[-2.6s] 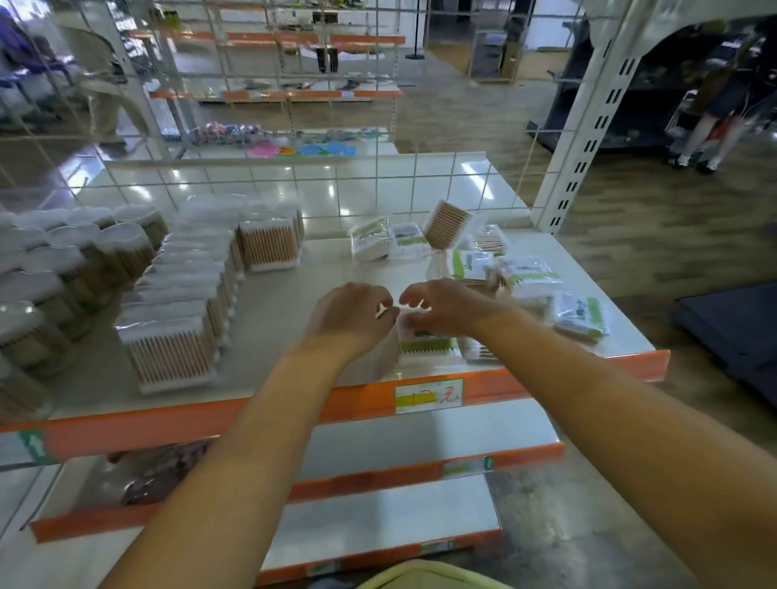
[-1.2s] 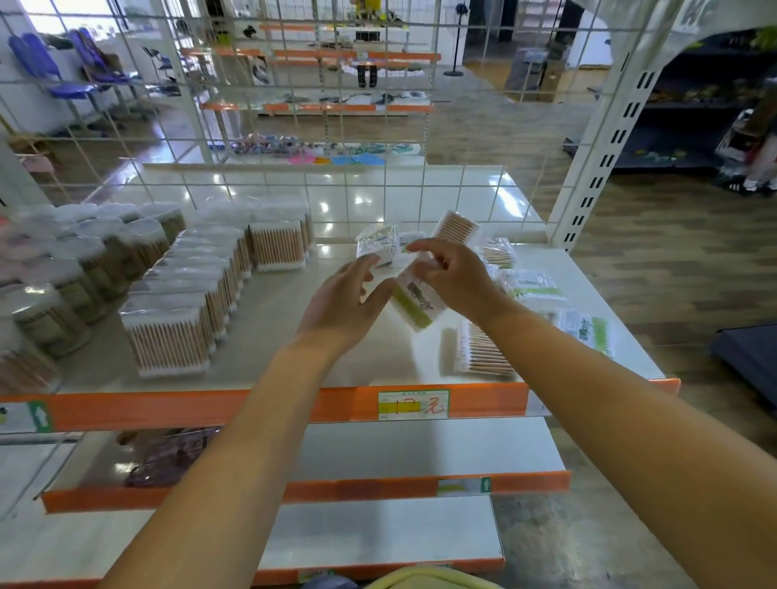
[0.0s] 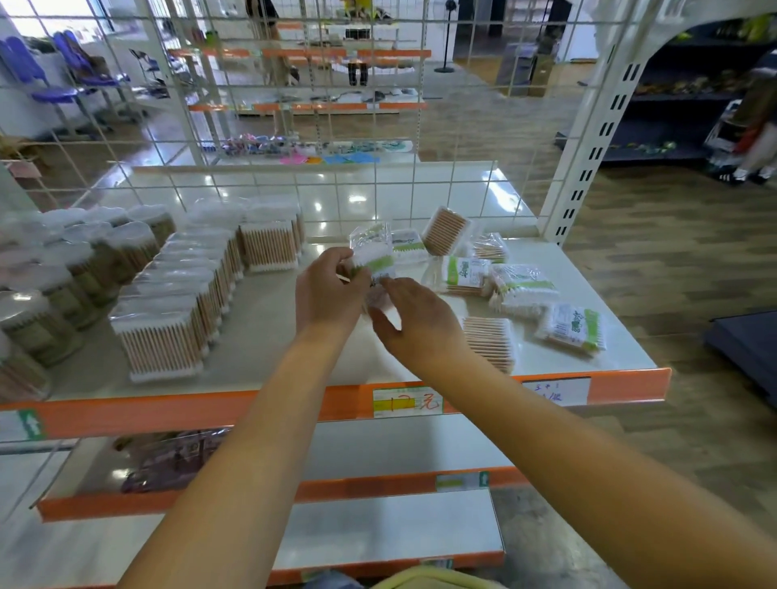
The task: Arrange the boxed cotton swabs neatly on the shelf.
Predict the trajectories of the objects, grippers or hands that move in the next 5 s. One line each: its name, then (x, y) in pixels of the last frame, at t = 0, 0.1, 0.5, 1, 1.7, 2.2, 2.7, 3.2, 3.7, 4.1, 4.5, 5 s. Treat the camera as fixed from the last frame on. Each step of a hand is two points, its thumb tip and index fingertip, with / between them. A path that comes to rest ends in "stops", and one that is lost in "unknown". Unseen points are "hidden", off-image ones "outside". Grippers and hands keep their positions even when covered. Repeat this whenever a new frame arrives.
clear cotton swab pack with green label: (374, 262) (374, 270) (357, 287) (310, 272) (246, 254) (239, 246) (247, 247) stops
left hand: (362, 265)/(355, 249) (364, 269)/(355, 254) (356, 258)/(355, 253) (243, 222)/(255, 233) (214, 225)/(224, 232) (217, 226)/(226, 233) (219, 221)/(230, 224) (218, 222)/(228, 226) (229, 210)/(238, 214) (308, 206)/(315, 217) (337, 258)/(340, 271) (331, 255)/(335, 254)
right hand: (371, 306)/(383, 278) (365, 304)/(384, 269) (367, 279)/(364, 266) (339, 281)/(342, 268) (288, 263)/(295, 252) (279, 254)/(289, 235) (281, 258)/(289, 248) (282, 260)/(290, 254) (283, 244)/(302, 234) (354, 218)/(367, 208) (373, 224)/(404, 236) (362, 239)/(380, 239)

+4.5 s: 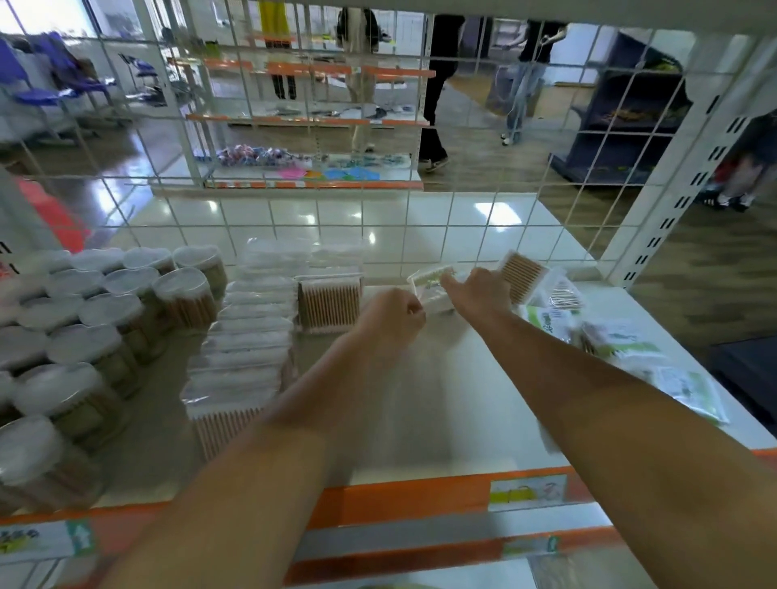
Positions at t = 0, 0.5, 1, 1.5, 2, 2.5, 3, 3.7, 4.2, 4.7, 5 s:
clear cotton swab pack with green label: (435, 289) (435, 287) (429, 302) (413, 333) (440, 326) (363, 361) (326, 322) (324, 320) (323, 321) (333, 311) (333, 311)
left hand: (417, 312)/(421, 327) (409, 308)/(410, 306) (415, 292)/(410, 287) (415, 321)/(406, 315) (430, 305)/(433, 331) (313, 310)/(320, 330) (267, 321)/(270, 340) (269, 329)/(269, 351) (278, 312)/(276, 333) (417, 288)/(415, 293) (435, 296)/(455, 270)
right hand: (444, 269)/(472, 280) (435, 287)/(453, 286) (435, 316)/(438, 308) (420, 362)/(414, 341) (415, 340)/(438, 327) (367, 357)/(372, 336) (346, 320)/(359, 322) (351, 315)/(356, 309) (347, 319)/(353, 306) (430, 300)/(443, 290) (475, 303)/(477, 293)

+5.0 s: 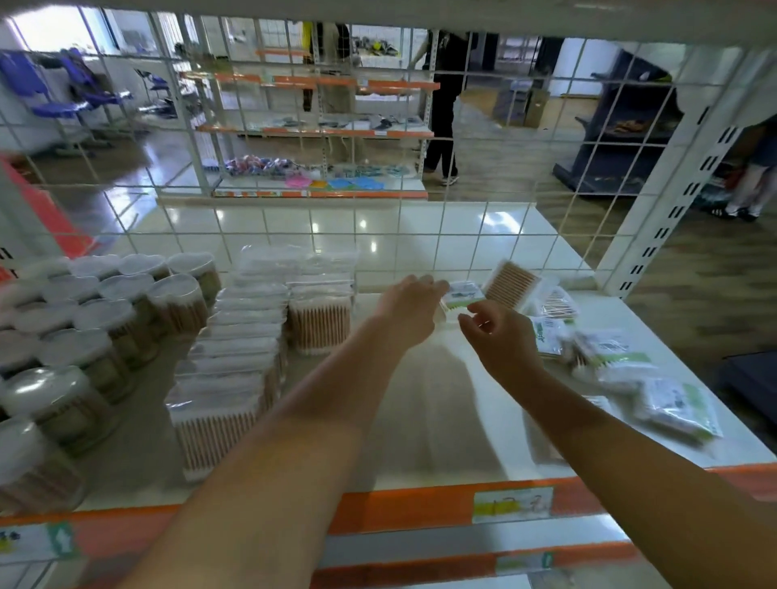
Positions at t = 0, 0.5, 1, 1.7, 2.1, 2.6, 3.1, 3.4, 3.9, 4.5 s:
clear cotton swab pack with green label: (461, 298) (461, 298) (461, 298) (468, 313) (446, 320) (433, 329) (438, 295) (433, 305) (423, 323) (315, 344)
left hand: (425, 304)/(445, 278) (452, 308)/(471, 282) (458, 308)/(479, 286) (457, 299)/(487, 288) (437, 313)/(448, 306) (435, 322)/(433, 305) (446, 288)/(423, 291) (444, 313)/(432, 305) (410, 310)/(411, 284) (260, 311)/(259, 292)
right hand: (464, 312)/(467, 301) (492, 332)/(489, 326) (496, 335)/(490, 324) (515, 342)/(505, 327) (510, 352)/(499, 336) (496, 331)/(485, 317) (461, 286)/(449, 296) (436, 287)/(446, 327) (432, 298)/(439, 299) (329, 334)/(332, 326)

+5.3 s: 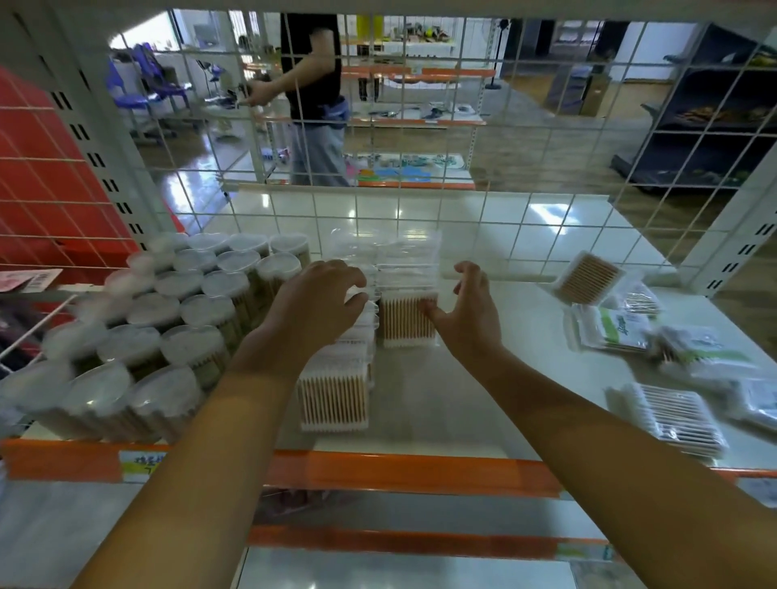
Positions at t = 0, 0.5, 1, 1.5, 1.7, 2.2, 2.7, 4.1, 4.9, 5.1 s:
clear pack of wooden cotton swabs: (589, 279) (589, 279) (589, 279) (589, 279) (589, 279) (594, 283) (598, 286) (455, 282) (408, 327) (408, 328)
left hand: (367, 287)/(364, 273) (386, 288)/(383, 276) (473, 283)/(466, 268) (569, 326)/(556, 320) (597, 319)/(582, 318) (612, 275)/(629, 247) (607, 271)/(625, 263) (424, 268)/(426, 237) (377, 284)/(379, 265) (382, 286)/(383, 267)
right hand: (423, 299)/(453, 267) (423, 299)/(428, 294) (478, 292)/(482, 263) (613, 306)/(613, 290) (640, 306)/(639, 292) (659, 284)/(647, 269) (667, 280)/(647, 274) (473, 268)/(483, 264) (424, 316)/(431, 308) (422, 316)/(442, 300)

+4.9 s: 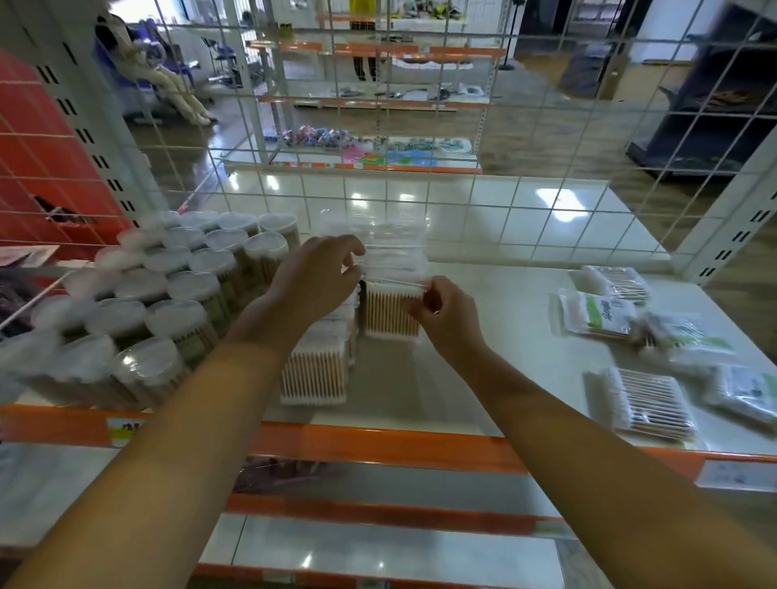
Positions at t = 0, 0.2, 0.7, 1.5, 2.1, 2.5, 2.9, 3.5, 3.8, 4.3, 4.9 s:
clear pack of wooden cotton swabs: (649, 403) (649, 403) (649, 403) (649, 403) (649, 403) (657, 412) (643, 411) (557, 320) (503, 297) (430, 304) (387, 324)
left hand: (359, 264)/(363, 245) (364, 266)/(366, 247) (374, 266)/(374, 250) (528, 308)/(525, 292) (627, 363)/(618, 345) (651, 387)/(640, 376) (643, 383)/(631, 379) (548, 294)/(542, 279) (495, 267)/(484, 252) (384, 263)/(383, 241) (335, 272)/(335, 258)
right hand: (407, 297)/(415, 290) (405, 297)/(425, 281) (404, 295)/(428, 272) (563, 292)/(563, 277) (694, 338)/(673, 320) (729, 355)/(700, 336) (713, 358)/(685, 345) (608, 298)/(593, 282) (520, 285)/(531, 254) (454, 290)/(459, 259) (406, 309)/(407, 287)

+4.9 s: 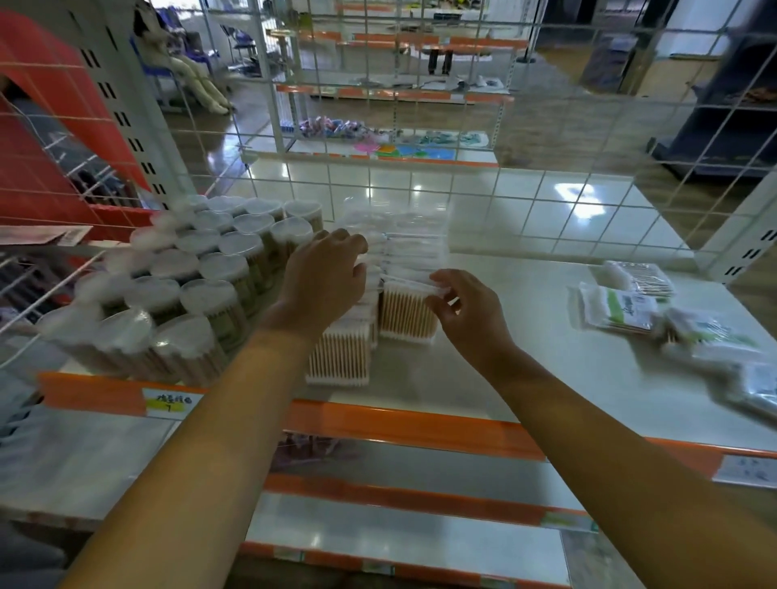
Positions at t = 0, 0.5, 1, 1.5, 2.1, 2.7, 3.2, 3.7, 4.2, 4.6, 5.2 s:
clear cotton swab pack with green label: (619, 308) (619, 308) (619, 308) (619, 308) (619, 308) (619, 308) (634, 303) (632, 303) (647, 299) (606, 268) (564, 266)
left hand: (361, 256)/(361, 242) (360, 261)/(360, 244) (413, 238)/(414, 219) (552, 257)/(552, 235) (612, 321)/(602, 303) (636, 306)/(580, 287) (623, 304)/(595, 293) (630, 304)/(584, 290) (637, 296)/(617, 280) (600, 259)/(579, 224) (573, 247)/(567, 248)
right hand: (428, 295)/(429, 273) (421, 305)/(421, 283) (448, 275)/(454, 249) (558, 268)/(571, 244) (681, 298)/(684, 276) (704, 303)/(708, 286) (694, 309)/(698, 288) (702, 311)/(707, 292) (695, 301)/(696, 282) (646, 286)/(633, 272) (545, 279)/(553, 248)

